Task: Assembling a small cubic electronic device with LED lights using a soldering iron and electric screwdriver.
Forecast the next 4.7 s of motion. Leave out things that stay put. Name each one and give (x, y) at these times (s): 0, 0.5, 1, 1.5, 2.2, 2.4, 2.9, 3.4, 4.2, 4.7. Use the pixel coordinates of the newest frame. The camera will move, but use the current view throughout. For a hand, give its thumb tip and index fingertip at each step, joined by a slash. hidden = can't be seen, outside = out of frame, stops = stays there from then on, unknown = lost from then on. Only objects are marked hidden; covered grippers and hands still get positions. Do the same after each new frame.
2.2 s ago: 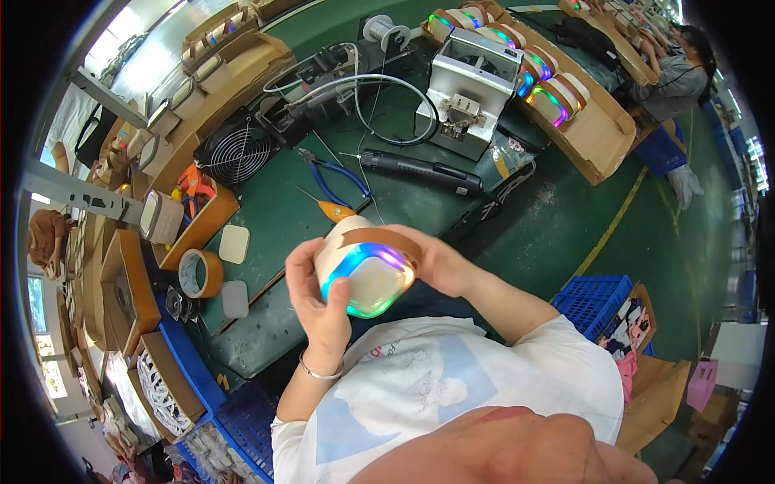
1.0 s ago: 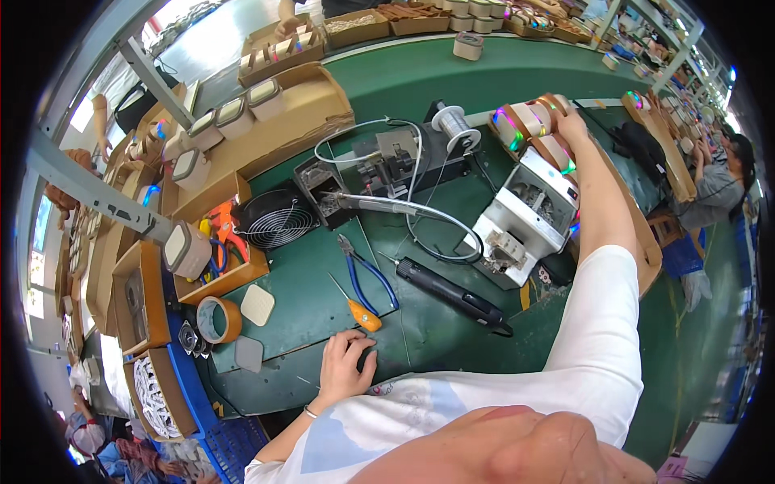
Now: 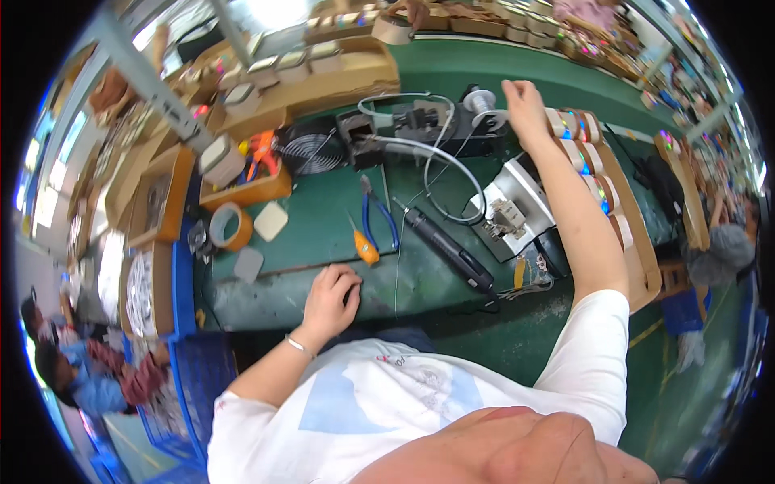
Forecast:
cream cube speaker with exposed driver: hidden (351, 76) (351, 76) (351, 76) (253, 116) (291, 281) (317, 290) (323, 292) (330, 290) (333, 287)
black electric screwdriver: (448, 249) (448, 249) (448, 249) (448, 249) (448, 249) (448, 249) (448, 249) (448, 249) (318, 266) (247, 241)
smoky translucent square cover: hidden (349, 71) (349, 71) (349, 71) (335, 197) (332, 256) (329, 285) (324, 288) (327, 286) (332, 285)
left hand: (355, 288)/(357, 283) (359, 283)/(359, 278) (367, 291)/(366, 286) (374, 299)/(374, 291) (356, 297)/(369, 290) (282, 260)/(332, 244) (332, 323)/(305, 263) (330, 318)/(299, 263) (342, 316)/(312, 258) (350, 306)/(324, 253)
right hand: (504, 81)/(511, 87) (504, 76)/(506, 90) (505, 93)/(510, 101) (373, 48)/(395, 48) (259, 98)/(272, 80) (289, 293)/(252, 239) (431, 273)/(428, 262) (513, 267)/(483, 260) (469, 277)/(418, 240) (422, 267)/(338, 191)

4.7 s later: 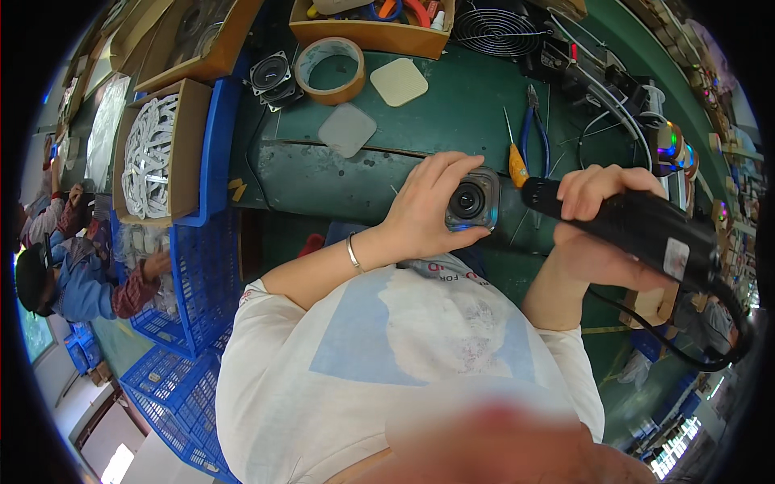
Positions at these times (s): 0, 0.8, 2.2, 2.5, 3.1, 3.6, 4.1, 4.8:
black electric screwdriver: (620, 225) (598, 186) (507, 143) (533, 161) (551, 260) (542, 280) (600, 289) (578, 194)
left hand: (478, 229)/(482, 161) (486, 214)/(488, 178) (449, 197)/(443, 177) (451, 195)/(447, 177) (458, 177)/(450, 174) (453, 167)/(445, 164) (445, 221)/(440, 215) (568, 219)/(580, 230)
right hand: (668, 302)/(626, 162) (658, 258)/(579, 139) (546, 225)/(462, 112) (592, 241)/(494, 107) (607, 346)/(548, 185) (579, 368)/(524, 224) (625, 375)/(633, 250) (570, 224)/(556, 204)

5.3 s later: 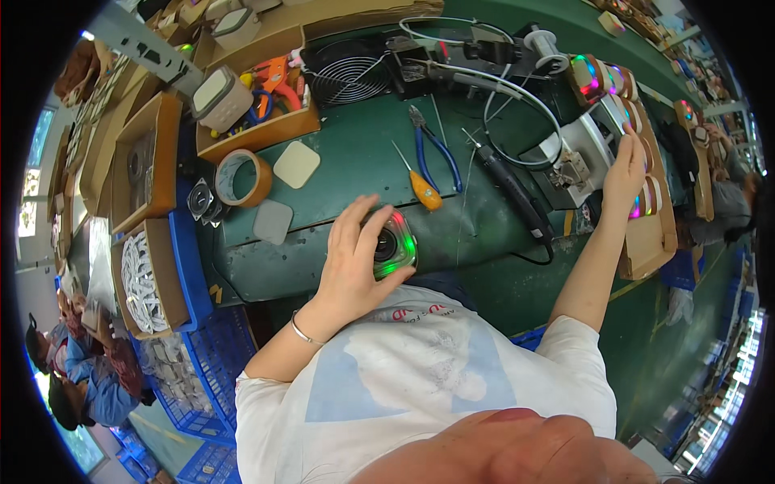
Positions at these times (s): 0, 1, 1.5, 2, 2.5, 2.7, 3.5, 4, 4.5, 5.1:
soldering iron with solder feed tube: (472, 76) (493, 100) (508, 213) (483, 249) (484, 247) (484, 249) (479, 257) (473, 261) (480, 256) (477, 252)
smoky translucent square cover: (385, 244) (333, 157) stops
left hand: (401, 264)/(391, 209) (387, 286)/(380, 269) (380, 271)/(380, 265) stops
right hand: (636, 142)/(630, 128) (500, 97)/(496, 93) (537, 214)/(533, 200) (495, 252)/(493, 233) (496, 253)/(494, 232) (497, 255)/(495, 233) (491, 264)/(493, 242) (487, 266)/(490, 244) (497, 257)/(495, 238) (496, 255)/(494, 234)

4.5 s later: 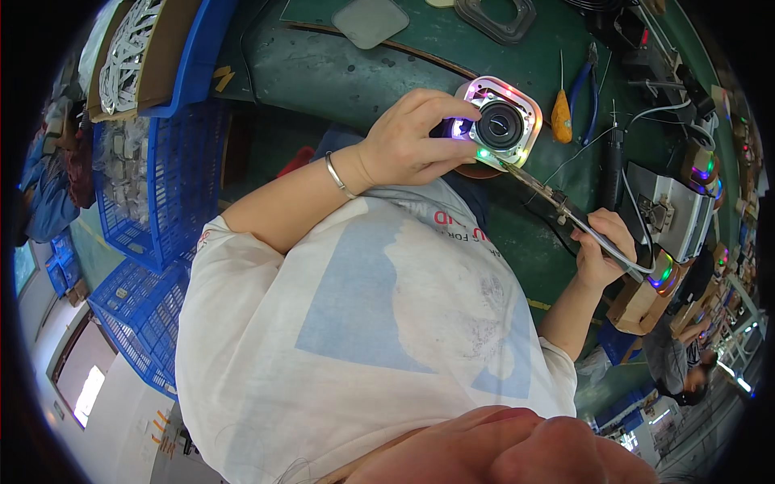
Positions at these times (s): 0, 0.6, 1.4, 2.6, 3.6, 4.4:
cream cube speaker with exposed driver: (499, 126) (498, 125) (486, 130) (492, 137) (517, 167) (522, 170)
black electric screwdriver: (614, 171) (614, 171) (614, 171) (614, 171) (703, 280) (674, 264)
soldering iron with solder feed tube: (581, 225) (583, 219) (670, 89) (676, 89) stops
smoky translucent square cover: (495, 13) (495, 13) (500, 12) (509, 135) (540, 171) (536, 170)
left hand: (464, 156)/(471, 152) (462, 156)/(470, 150) (473, 39)/(489, 20) (469, 160)/(534, 149) (542, 174)/(567, 147) (551, 160)/(567, 150)
right hand: (579, 232)/(591, 216) (580, 230)/(592, 212) (675, 96)/(659, 78) (602, 247)/(587, 216) (714, 331)/(716, 254) (683, 368)/(695, 228)

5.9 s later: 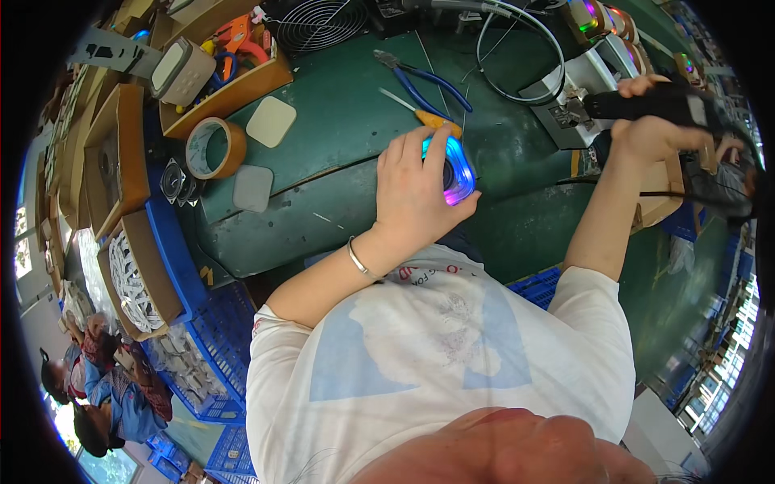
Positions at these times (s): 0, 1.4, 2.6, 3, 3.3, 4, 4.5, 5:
cream cube speaker with exposed driver: (443, 173) (440, 171) (427, 180) (427, 180) (427, 180) (427, 180) (420, 175) (428, 181)
black electric screwdriver: (656, 108) (569, 221) (579, 240) (590, 247) (595, 248) (593, 240) (570, 221) (567, 201)
smoky translucent square cover: (444, 172) (439, 169) (427, 177) (427, 177) (427, 177) (427, 177) (420, 173) (427, 178)
left hand: (464, 196)/(452, 132) (472, 193)/(456, 129) (442, 166)/(443, 159) (466, 191)/(479, 177) (465, 184)/(478, 165) (469, 187)/(492, 167) (470, 188)/(491, 161) (438, 172)/(446, 140)
right hand: (712, 147)/(645, 74) (644, 295)/(567, 180) (678, 325)/(643, 217) (682, 323)/(653, 223) (677, 329)/(649, 224) (671, 320)/(624, 196) (641, 304)/(565, 177) (644, 276)/(541, 170)

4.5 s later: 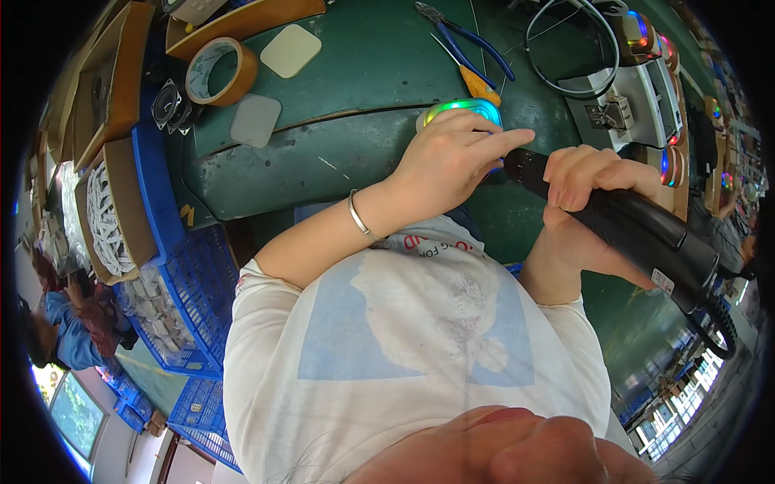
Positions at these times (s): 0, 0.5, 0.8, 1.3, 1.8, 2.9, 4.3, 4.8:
cream cube speaker with exposed driver: (461, 133) (467, 142) (470, 141) (469, 157) (473, 159) (460, 156) (457, 154) (436, 153)
black electric screwdriver: (614, 220) (617, 199) (613, 211) (641, 181) (642, 217) (611, 154) (579, 96) (633, 173)
smoky translucent square cover: (463, 131) (468, 138) (472, 137) (471, 155) (475, 157) (461, 153) (458, 151) (440, 151)
left hand: (495, 162)/(526, 140) (465, 138)/(483, 107) (455, 132)/(476, 107) (452, 136)/(488, 139) (491, 159)/(502, 127) (462, 131)/(460, 120) (462, 135)/(462, 113) (331, 64)/(315, 39)
right hand: (656, 318)/(616, 175) (668, 293)/(594, 161) (686, 269)/(623, 154) (681, 223)/(640, 152) (693, 299)/(683, 206) (686, 266)/(587, 94) (696, 184)/(537, 54) (666, 207)/(646, 153)

